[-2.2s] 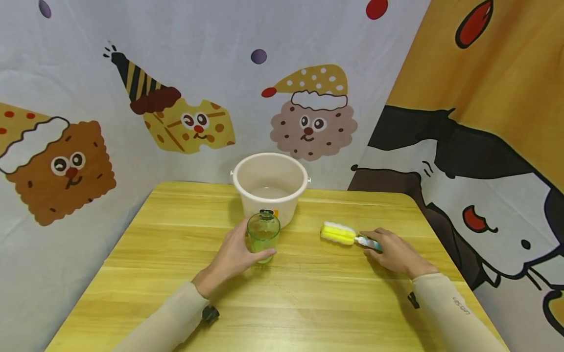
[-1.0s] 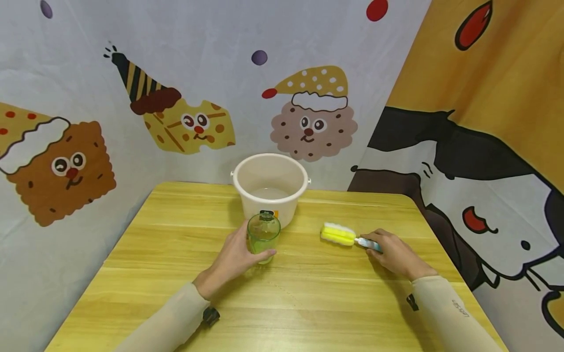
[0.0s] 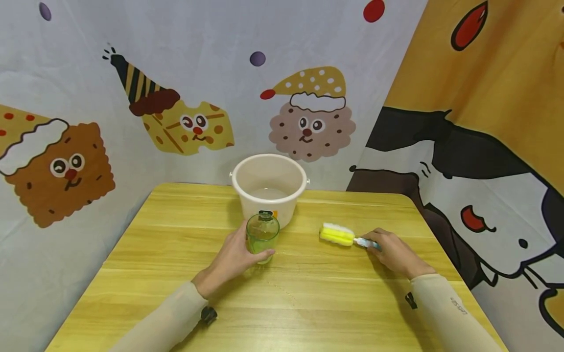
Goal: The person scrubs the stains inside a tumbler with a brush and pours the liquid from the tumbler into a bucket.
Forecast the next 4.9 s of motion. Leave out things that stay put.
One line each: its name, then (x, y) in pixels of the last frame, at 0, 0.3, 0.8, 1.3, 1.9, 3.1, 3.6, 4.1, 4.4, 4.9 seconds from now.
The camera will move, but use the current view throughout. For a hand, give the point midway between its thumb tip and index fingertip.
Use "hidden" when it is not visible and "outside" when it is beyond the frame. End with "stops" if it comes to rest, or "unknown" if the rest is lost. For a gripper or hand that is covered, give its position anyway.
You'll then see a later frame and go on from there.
yellow sponge brush with blue handle: (360, 242) (360, 242) (361, 243) (361, 243) (362, 244) (363, 234) (359, 224) (351, 216) (346, 213) (337, 211)
right hand: (366, 245) (366, 245) (368, 247) (369, 248) (369, 248) (369, 237) (365, 226) (356, 219) (352, 216) (343, 212)

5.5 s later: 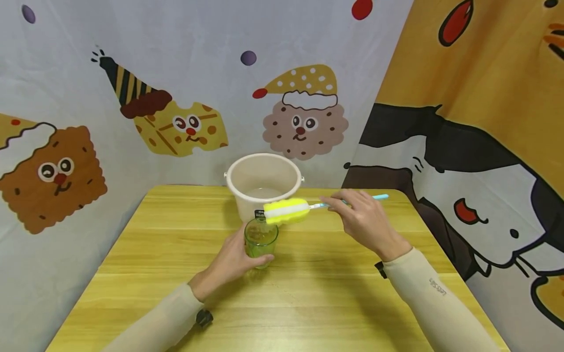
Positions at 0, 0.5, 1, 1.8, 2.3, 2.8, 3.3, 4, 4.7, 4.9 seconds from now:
yellow sponge brush with blue handle: (324, 205) (317, 206) (310, 209) (300, 206) (293, 207) (288, 208) (285, 209) (280, 209) stops
right hand: (328, 204) (323, 204) (319, 204) (306, 200) (297, 201) (291, 203) (291, 201) (286, 201) stops

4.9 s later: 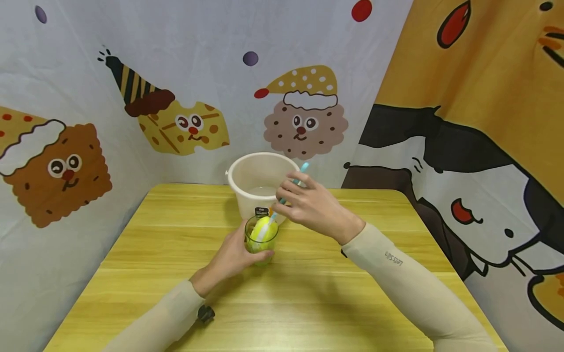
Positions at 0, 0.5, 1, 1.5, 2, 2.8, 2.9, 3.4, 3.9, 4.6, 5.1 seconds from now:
yellow sponge brush with blue handle: (278, 209) (277, 210) (276, 211) (273, 213) stops
right hand: (285, 201) (283, 202) (283, 203) (280, 207) (277, 210) (274, 216) stops

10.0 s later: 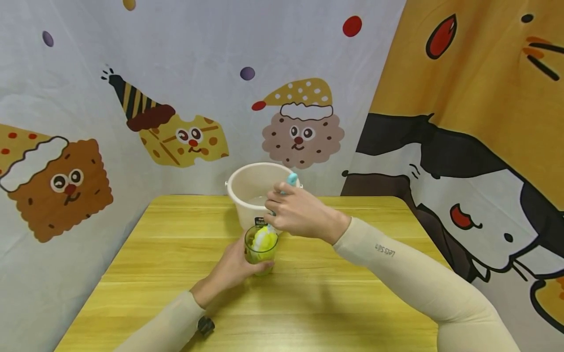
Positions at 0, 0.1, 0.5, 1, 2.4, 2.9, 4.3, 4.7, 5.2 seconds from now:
right hand: (277, 215) (277, 215) (276, 220) (273, 221) (268, 219) (270, 220) (267, 224) stops

